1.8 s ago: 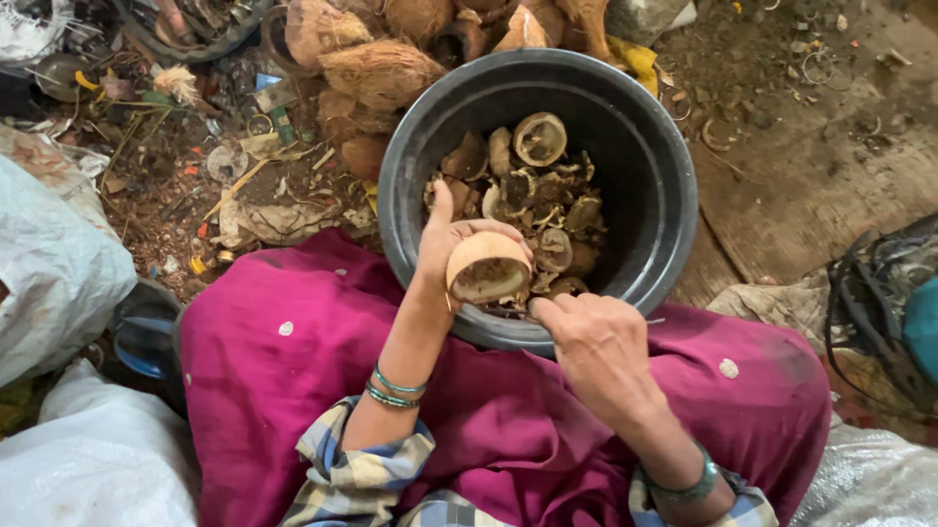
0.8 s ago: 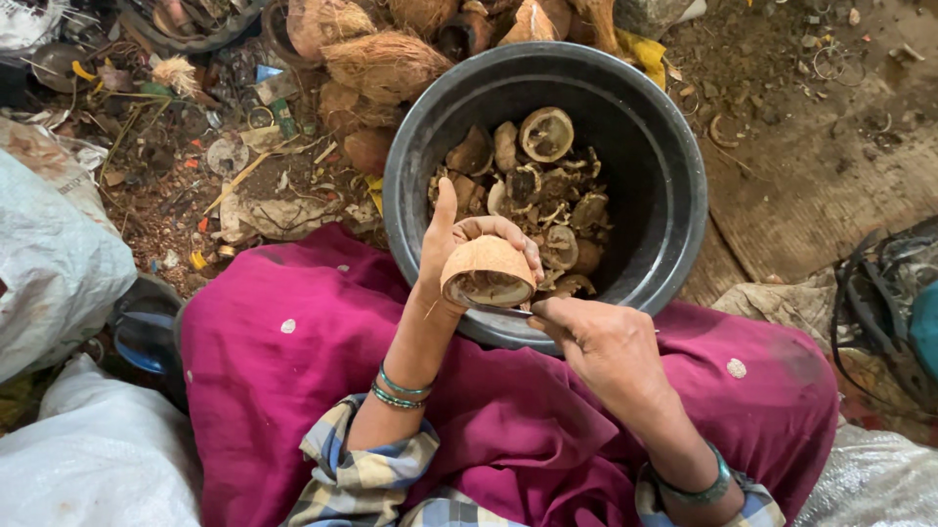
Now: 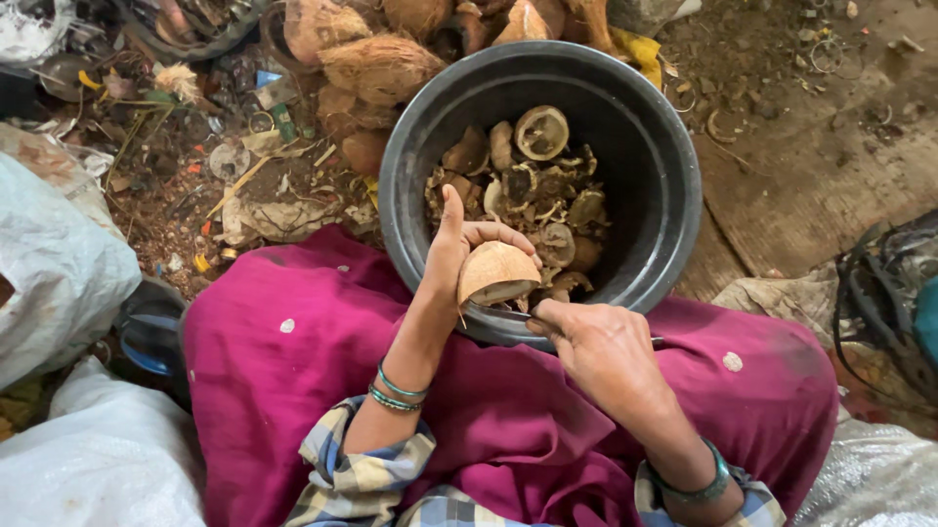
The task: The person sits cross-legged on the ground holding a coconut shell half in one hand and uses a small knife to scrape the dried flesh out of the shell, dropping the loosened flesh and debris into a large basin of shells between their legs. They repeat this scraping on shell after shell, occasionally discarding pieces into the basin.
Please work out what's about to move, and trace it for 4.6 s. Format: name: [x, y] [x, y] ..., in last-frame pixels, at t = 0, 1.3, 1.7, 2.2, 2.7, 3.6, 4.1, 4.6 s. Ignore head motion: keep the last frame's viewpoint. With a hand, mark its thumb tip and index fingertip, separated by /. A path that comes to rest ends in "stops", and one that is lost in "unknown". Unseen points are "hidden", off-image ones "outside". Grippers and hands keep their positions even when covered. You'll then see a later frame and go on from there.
tan coconut shell half: [498, 274] [489, 281] [500, 288] [494, 263] [466, 265] [489, 280] [477, 251] [470, 265]
small metal knife: [522, 316] [517, 323] [517, 328] [515, 303] [511, 314] [506, 317] [518, 286] [500, 313]
left hand: [442, 189]/[526, 249] [425, 201]/[516, 257] [461, 218]/[522, 266] [478, 222]/[492, 228] [388, 191]/[487, 231] [454, 211]/[511, 258] [412, 192]/[487, 215] [398, 187]/[493, 234]
right hand: [547, 327]/[541, 323] [524, 328]/[551, 336] [523, 337]/[548, 348] [536, 314]/[538, 314] [523, 317]/[547, 329] [524, 333]/[527, 336] [539, 300]/[538, 297] [508, 321]/[534, 328]

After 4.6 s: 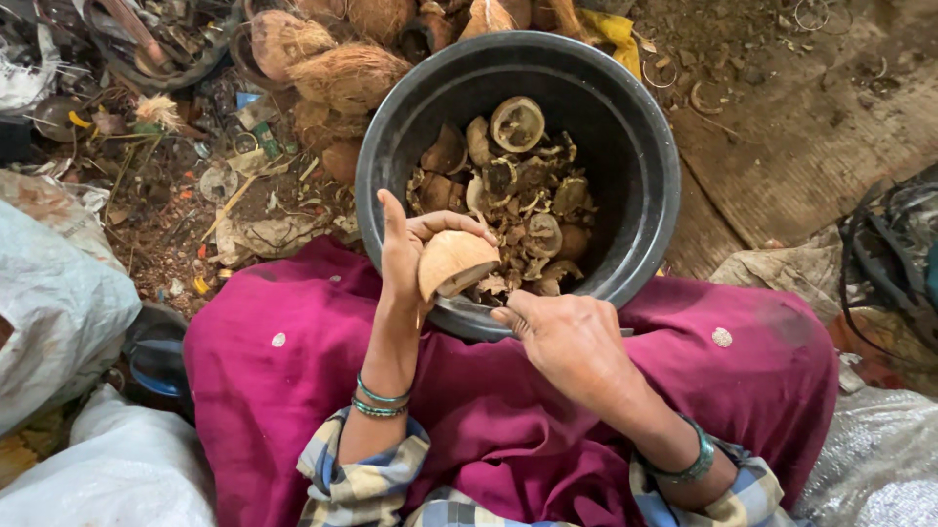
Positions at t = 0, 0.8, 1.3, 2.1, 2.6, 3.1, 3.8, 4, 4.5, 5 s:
tan coconut shell half: [457, 263] [472, 265] [457, 244] [453, 266] [468, 268] [466, 250] [447, 256] [454, 260] [480, 284] [467, 257]
small metal knife: [488, 309] [486, 305] [499, 276] [476, 309] [477, 308] [484, 288] [481, 299] [478, 307] [489, 322] [488, 301]
left hand: [378, 193]/[477, 231] [423, 193]/[493, 241] [388, 192]/[466, 209] [377, 191]/[474, 234] [408, 202]/[487, 239] [433, 193]/[474, 212] [362, 190]/[460, 216] [374, 192]/[474, 225] [448, 217]/[504, 263] [408, 197]/[483, 225]
right hand: [496, 316]/[524, 321] [503, 315]/[506, 316] [515, 286]/[523, 289] [483, 319]/[500, 320] [493, 322]/[498, 328] [505, 300]/[499, 295] [495, 309]/[521, 317] [487, 315]/[510, 321] [514, 329]/[514, 332] [507, 313]/[509, 315]

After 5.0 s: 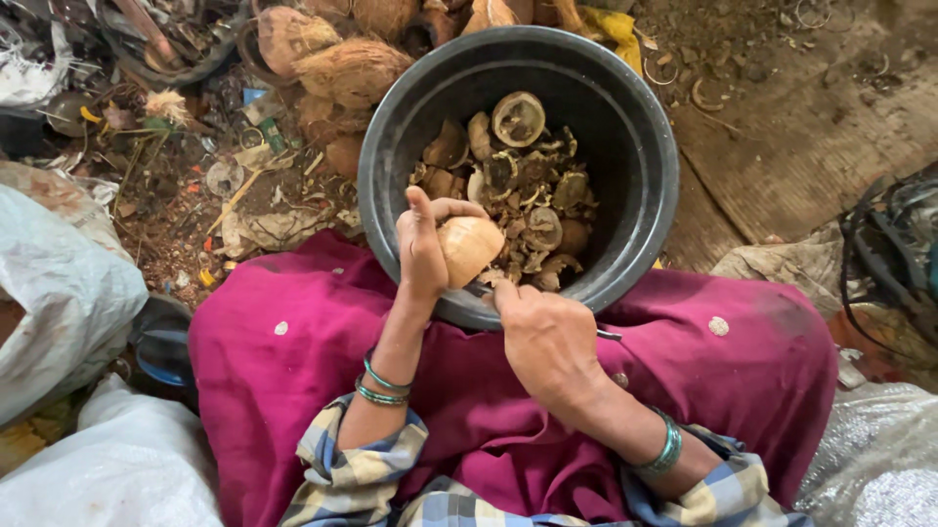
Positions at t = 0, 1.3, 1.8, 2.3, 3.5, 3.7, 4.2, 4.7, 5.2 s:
tan coconut shell half: [467, 249] [477, 278] [468, 246] [461, 233] [481, 274] [474, 261] [444, 227] [452, 247] [479, 266]
small metal knife: [488, 293] [490, 310] [475, 291] [488, 271] [488, 313] [479, 306] [502, 251] [482, 294] [494, 299]
left hand: [409, 189]/[483, 218] [421, 204]/[505, 254] [410, 180]/[483, 218] [397, 183]/[462, 198] [431, 202]/[501, 248] [419, 195]/[492, 236] [357, 186]/[449, 186] [365, 189]/[464, 211] [414, 208]/[496, 237]
right hand: [506, 306]/[509, 308] [507, 323]/[514, 326] [500, 307]/[498, 303] [500, 273]/[511, 280] [508, 326]/[513, 332] [496, 319]/[503, 326] [523, 261]/[531, 271] [496, 301]/[518, 306] [511, 314]/[516, 318]

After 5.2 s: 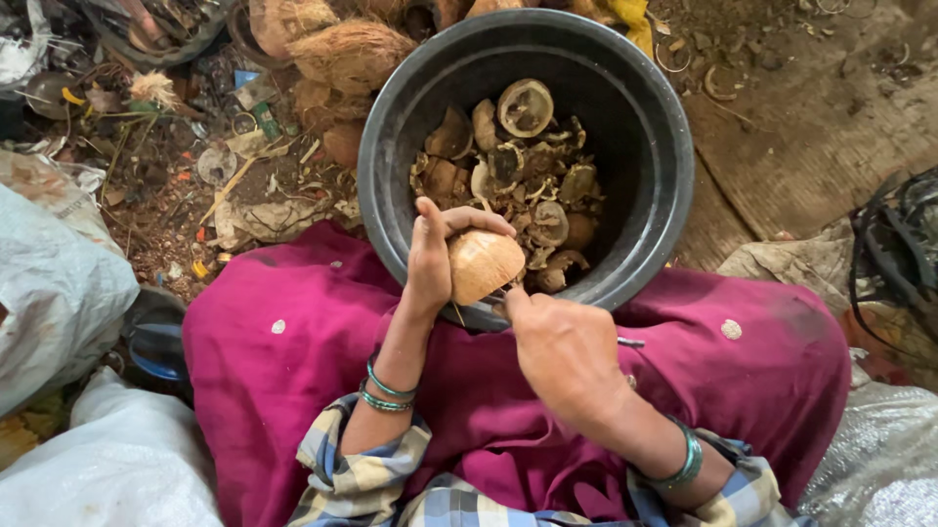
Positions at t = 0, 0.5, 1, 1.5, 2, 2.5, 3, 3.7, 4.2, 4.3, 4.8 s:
tan coconut shell half: [484, 263] [479, 245] [490, 240] [444, 231] [458, 245] [478, 245] [487, 234] [451, 238] [451, 233] [454, 235] [462, 251]
small metal knife: [498, 297] [487, 291] [494, 277] [502, 262] [486, 296] [484, 289] [484, 288] [485, 285] [511, 256] [508, 265] [490, 300]
left hand: [416, 203]/[501, 232] [422, 187]/[487, 210] [474, 202]/[481, 205] [349, 179]/[442, 186] [375, 185]/[471, 205] [421, 184]/[487, 211] [467, 191]/[479, 201] [363, 177]/[462, 198] [363, 179]/[460, 192] [366, 175]/[464, 193] [391, 171]/[483, 220]
right hand: [515, 313]/[521, 317] [502, 301]/[505, 299] [511, 293]/[512, 293] [535, 277]/[546, 284] [502, 309]/[523, 312] [508, 304]/[505, 300] [498, 287]/[498, 284] [500, 295]/[528, 301] [543, 268]/[547, 276] [539, 277]/[544, 283] [518, 307]/[519, 311]

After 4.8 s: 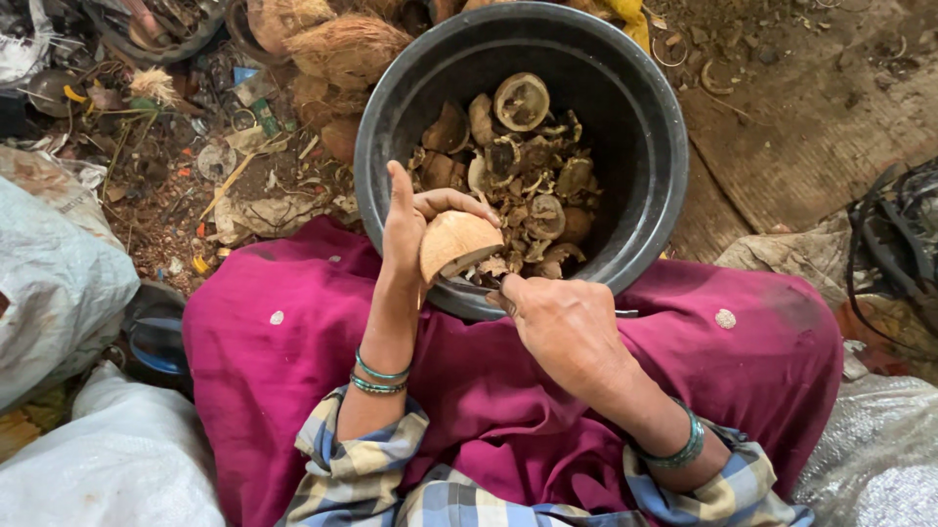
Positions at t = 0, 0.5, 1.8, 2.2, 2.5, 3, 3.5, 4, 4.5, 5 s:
tan coconut shell half: [459, 244] [471, 255] [448, 247] [455, 235] [445, 230] [457, 248] [445, 221] [451, 216] [421, 215] [439, 234]
small metal knife: [487, 293] [480, 299] [479, 291] [460, 284] [465, 262] [467, 296] [451, 265] [464, 264] [479, 237] [482, 288]
left hand: [388, 165]/[481, 213] [411, 176]/[494, 228] [375, 168]/[464, 207] [367, 169]/[467, 198] [357, 174]/[447, 185] [381, 172]/[476, 215] [356, 173]/[450, 182] [370, 178]/[447, 180] [321, 185]/[409, 174] [347, 174]/[447, 191]
right hand: [515, 300]/[516, 303] [510, 313]/[507, 316] [510, 306]/[507, 302] [486, 307]/[487, 306] [502, 273]/[491, 274] [496, 318]/[498, 319] [477, 279]/[476, 281] [489, 267]/[488, 272] [507, 261]/[503, 253] [512, 298]/[507, 297]

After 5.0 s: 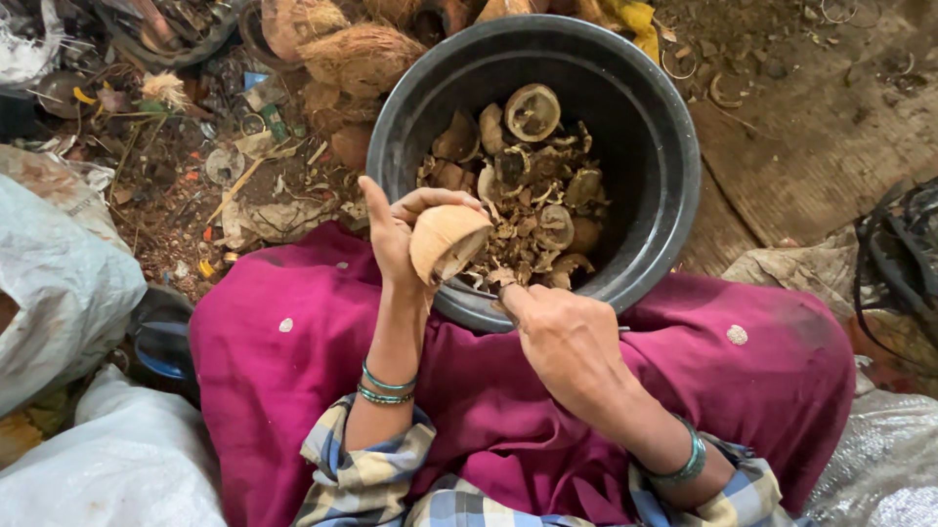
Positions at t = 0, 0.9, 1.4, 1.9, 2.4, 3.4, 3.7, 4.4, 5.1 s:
tan coconut shell half: [448, 243] [453, 230] [445, 247] [469, 245] [460, 225] [456, 228] [450, 219] [424, 224] [424, 227]
small metal knife: [491, 299] [481, 286] [485, 300] [479, 289] [474, 274] [472, 276] [465, 269] [490, 254] [481, 262]
left hand: [358, 182]/[458, 200] [360, 189]/[456, 190] [352, 187]/[450, 206] [394, 179]/[481, 210] [381, 188]/[453, 190] [369, 180]/[457, 194] [364, 188]/[447, 184] [338, 180]/[416, 176] [348, 187]/[401, 153]
right hand: [521, 308]/[516, 308] [504, 300]/[503, 295] [520, 318]/[515, 317] [505, 309]/[502, 307] [503, 283]/[499, 285] [497, 298]/[494, 286] [494, 284]/[489, 279] [511, 269]/[517, 266] [506, 283]/[504, 268]

